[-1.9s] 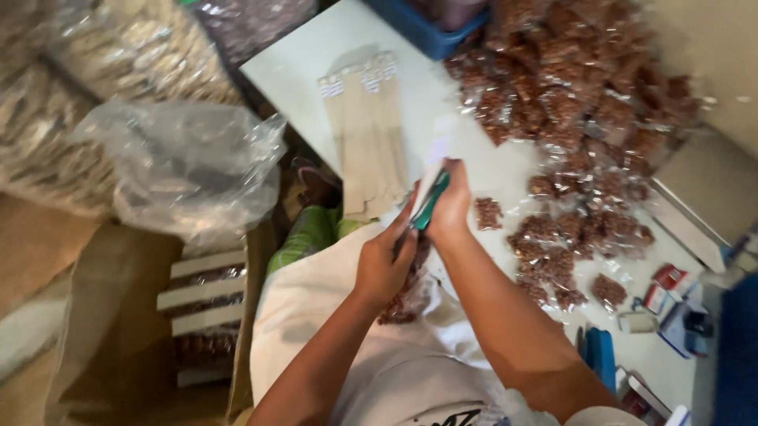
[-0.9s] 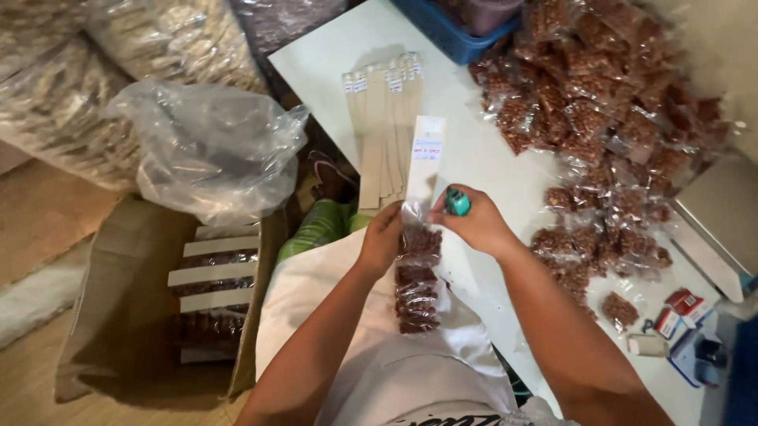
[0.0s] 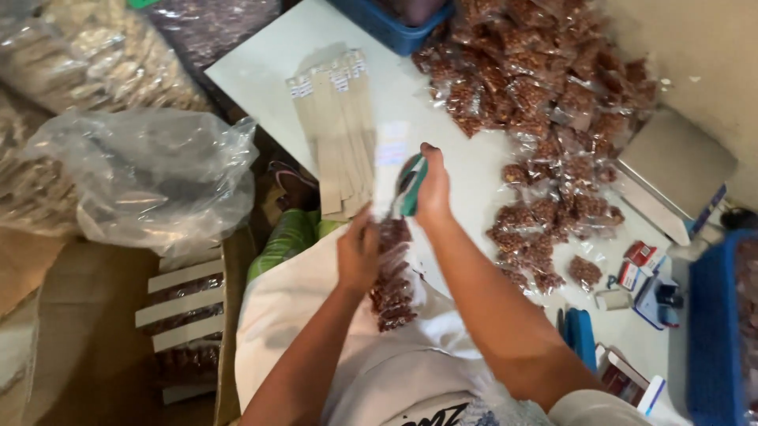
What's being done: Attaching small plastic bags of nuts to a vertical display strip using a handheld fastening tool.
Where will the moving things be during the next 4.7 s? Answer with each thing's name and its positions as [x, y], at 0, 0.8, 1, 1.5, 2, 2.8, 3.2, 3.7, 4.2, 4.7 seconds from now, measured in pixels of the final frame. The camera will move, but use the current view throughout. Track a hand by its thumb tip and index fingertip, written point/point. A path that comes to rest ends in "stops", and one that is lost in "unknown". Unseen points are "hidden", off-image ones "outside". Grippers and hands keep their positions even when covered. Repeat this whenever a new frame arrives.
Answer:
green stapler: [411, 185] [465, 210] [416, 181] [395, 178] [446, 195] [402, 317] [392, 299] [386, 277] [468, 200] [484, 191]
cardboard display strip with nut bags: [390, 227] [379, 232] [386, 228] [390, 232] [374, 218] [373, 218] [371, 216] [371, 218] [365, 227] [384, 235]
small bag of nuts: hidden [407, 240] [380, 222] [387, 226] [366, 206] [364, 197] [364, 198] [364, 199] [360, 205] [381, 215]
left hand: [371, 222]/[374, 202] [366, 201]/[365, 189] [360, 193]/[371, 190] [368, 211]/[367, 186] [354, 179]/[345, 180] [358, 172]/[348, 178] [355, 171]/[340, 177] [356, 170]/[341, 176] [346, 179]/[338, 184] [377, 194]/[376, 184]
right hand: [420, 148]/[415, 164] [438, 216]/[440, 207] [398, 192]/[399, 184] [402, 131]/[394, 151] [442, 182]/[447, 181] [416, 329]/[390, 303] [401, 313]/[383, 288] [391, 295]/[382, 271] [453, 216]/[475, 195] [455, 198]/[460, 196]

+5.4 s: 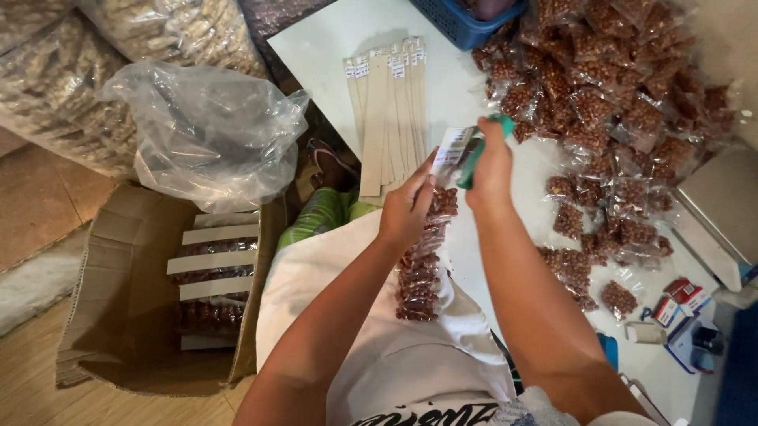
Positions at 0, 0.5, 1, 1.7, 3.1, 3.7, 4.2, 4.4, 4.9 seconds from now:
green stapler: [477, 154] [554, 185] [492, 232] [420, 287] [386, 225] [421, 246] [386, 246] [350, 229] [341, 232]
cardboard display strip with nut bags: [430, 225] [444, 220] [207, 314] stops
small bag of nuts: [442, 201] [433, 258] hidden hidden hidden hidden hidden hidden hidden
small strip of staples: hidden hidden hidden hidden hidden [372, 266] [352, 297] [352, 297] [354, 273]
left hand: [431, 181]/[437, 156] [413, 224]/[415, 229] [175, 315]/[166, 310] [405, 269]/[403, 255] [370, 225]/[380, 229] [398, 240]/[405, 253] [370, 245]/[379, 249] [333, 236]/[344, 234] [320, 236]/[333, 233]
right hand: [483, 120]/[469, 135] [545, 186]/[537, 168] [549, 253]/[538, 243] [405, 299]/[410, 288] [417, 248]/[418, 233] [385, 270]/[378, 265] [409, 267]/[406, 261] [384, 285]/[380, 276] [352, 281]/[348, 270]

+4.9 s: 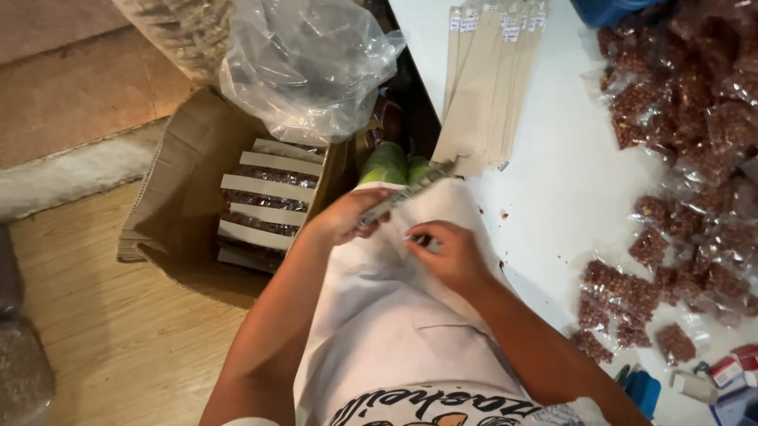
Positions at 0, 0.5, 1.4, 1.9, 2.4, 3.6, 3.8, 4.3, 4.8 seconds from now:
green stapler: [407, 193] [459, 225] [572, 265] [711, 226] [606, 238] [561, 220] [564, 217] [559, 198] [545, 202]
labelled cardboard display strip: [468, 92] [468, 92] [465, 89] [464, 88] [470, 107] [528, 152] [546, 116] [539, 107] [586, 111]
left hand: [387, 192]/[398, 192] [437, 210]/[445, 225] [488, 206]/[490, 190] [439, 157]/[411, 150] [430, 149]/[447, 166] [507, 212]/[507, 209] [521, 221]/[522, 210] [494, 211]/[497, 198] [483, 217]/[483, 205]
right hand: [409, 245]/[409, 233] [429, 240]/[427, 225] [559, 243]/[564, 247] [680, 240]/[736, 202] [604, 247]/[607, 218] [520, 227]/[532, 227] [523, 225]/[537, 228] [574, 157]/[551, 176] [536, 187]/[534, 195]

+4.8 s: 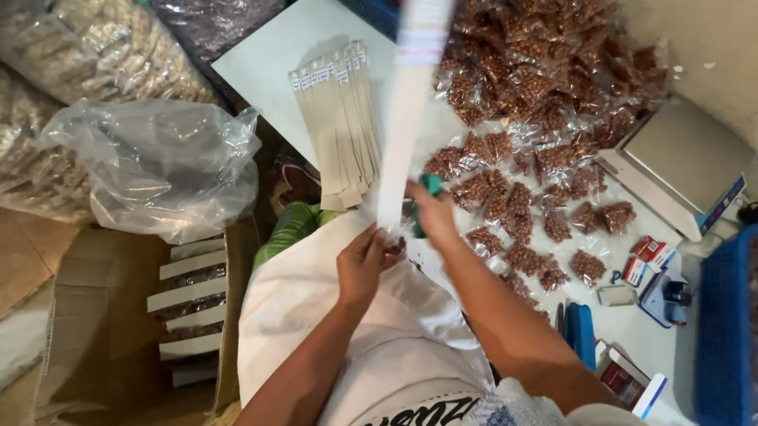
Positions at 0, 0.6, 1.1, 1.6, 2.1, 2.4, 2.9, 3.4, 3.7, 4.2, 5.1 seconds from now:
green stapler: [424, 199] [472, 207] [421, 204] [409, 196] [504, 193] [491, 199] [428, 210] [430, 212] [441, 190] [405, 201] [440, 203]
labelled cardboard display strip: [405, 118] [358, 169] [379, 143] [390, 123] [369, 190] [349, 156] [399, 145] [389, 150] [379, 147] [428, 143] [364, 209]
small bag of nuts: hidden [444, 229] [401, 244] [391, 251] [383, 258] [375, 252] [392, 259] hidden hidden hidden hidden
small bag of nuts: hidden hidden hidden hidden hidden hidden [426, 249] [402, 251] [396, 243] [388, 252] [376, 266]
left hand: [380, 234]/[379, 223] [381, 227]/[380, 218] [384, 228]/[389, 215] [386, 238]/[383, 205] [366, 235]/[372, 236] [361, 226]/[360, 214] [381, 218]/[389, 213] [392, 223]/[402, 223] [382, 225]/[388, 214] [384, 229]/[387, 206] [373, 244]/[364, 232]
right hand: [410, 190]/[414, 197] [457, 238]/[460, 214] [394, 214]/[407, 202] [415, 164]/[409, 174] [478, 211]/[498, 210] [479, 218]/[490, 207] [407, 221]/[407, 213] [391, 215]/[404, 209] [418, 175]/[425, 183] [422, 157]/[406, 163] [432, 207]/[440, 192]

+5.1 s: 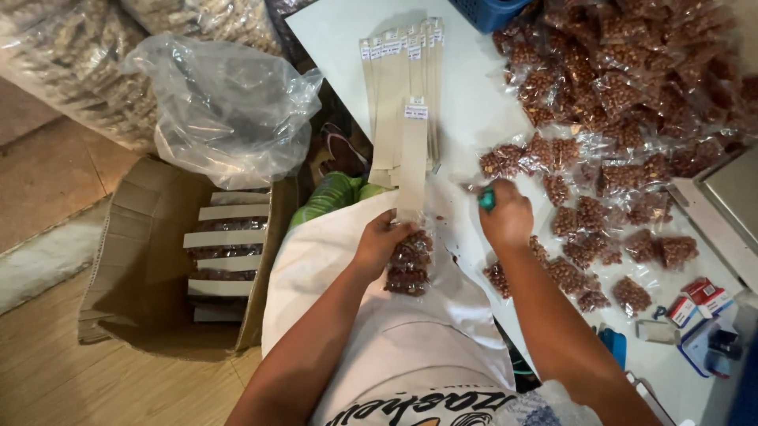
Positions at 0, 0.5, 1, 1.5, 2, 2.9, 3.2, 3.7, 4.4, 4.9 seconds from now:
green stapler: [487, 199] [476, 213] [465, 208] [447, 194] [498, 192] [469, 197] [479, 188] [459, 186] [493, 220] [546, 185]
labelled cardboard display strip: [411, 189] [400, 197] [425, 178] [452, 156] [434, 215] [428, 176] [431, 171] [458, 168] [408, 197] [411, 199]
left hand: [413, 225]/[405, 213] [406, 219]/[401, 213] [415, 217]/[419, 208] [422, 225]/[424, 195] [423, 223]/[416, 220] [416, 210]/[425, 214] [417, 213]/[420, 198] [439, 226]/[438, 194] [413, 204]/[398, 201] [416, 203]/[412, 208]
right hand: [477, 202]/[489, 188] [461, 224]/[466, 215] [439, 218]/[446, 214] [469, 154]/[451, 170] [503, 205]/[503, 185] [448, 209]/[450, 203] [460, 176]/[462, 178] [474, 146]/[464, 168] [492, 235]/[490, 193] [525, 199]/[536, 199]

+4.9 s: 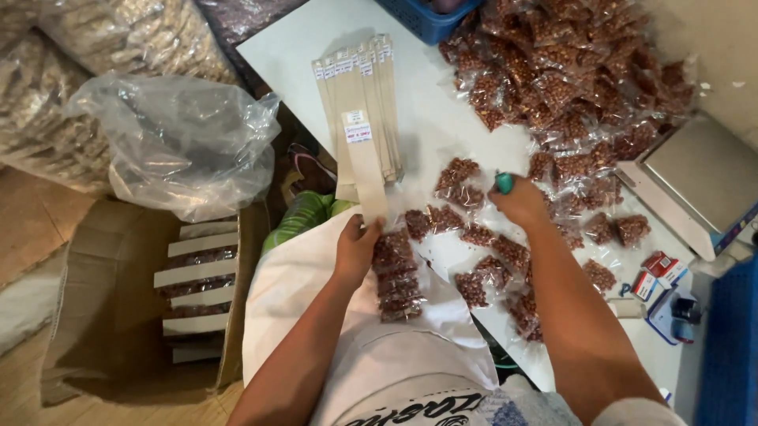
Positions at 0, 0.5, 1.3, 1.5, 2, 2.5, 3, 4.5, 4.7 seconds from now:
green stapler: [503, 183] [434, 197] [436, 186] [503, 182] [441, 203] [443, 165] [422, 168] [409, 161] [429, 159]
labelled cardboard display strip: [375, 213] [395, 202] [402, 202] [371, 208] [393, 200] [394, 200] [391, 201] [397, 208] [391, 204]
small bag of nuts: hidden hidden hidden hidden [404, 237] [402, 222] [405, 220] hidden hidden
left hand: [380, 216]/[378, 221] [380, 214]/[393, 210] [397, 226]/[391, 208] [370, 203]/[372, 204] [382, 198]/[388, 192] [385, 206]/[382, 187] [386, 206]/[383, 191] [387, 197]/[387, 168] [377, 189]/[381, 182]
right hand: [486, 199]/[496, 198] [412, 216]/[417, 209] [429, 157]/[429, 170] [473, 198]/[494, 194] [418, 220]/[428, 215] [428, 141]/[428, 153] [418, 137]/[418, 152] [429, 122]/[413, 128] [415, 149]/[422, 154]

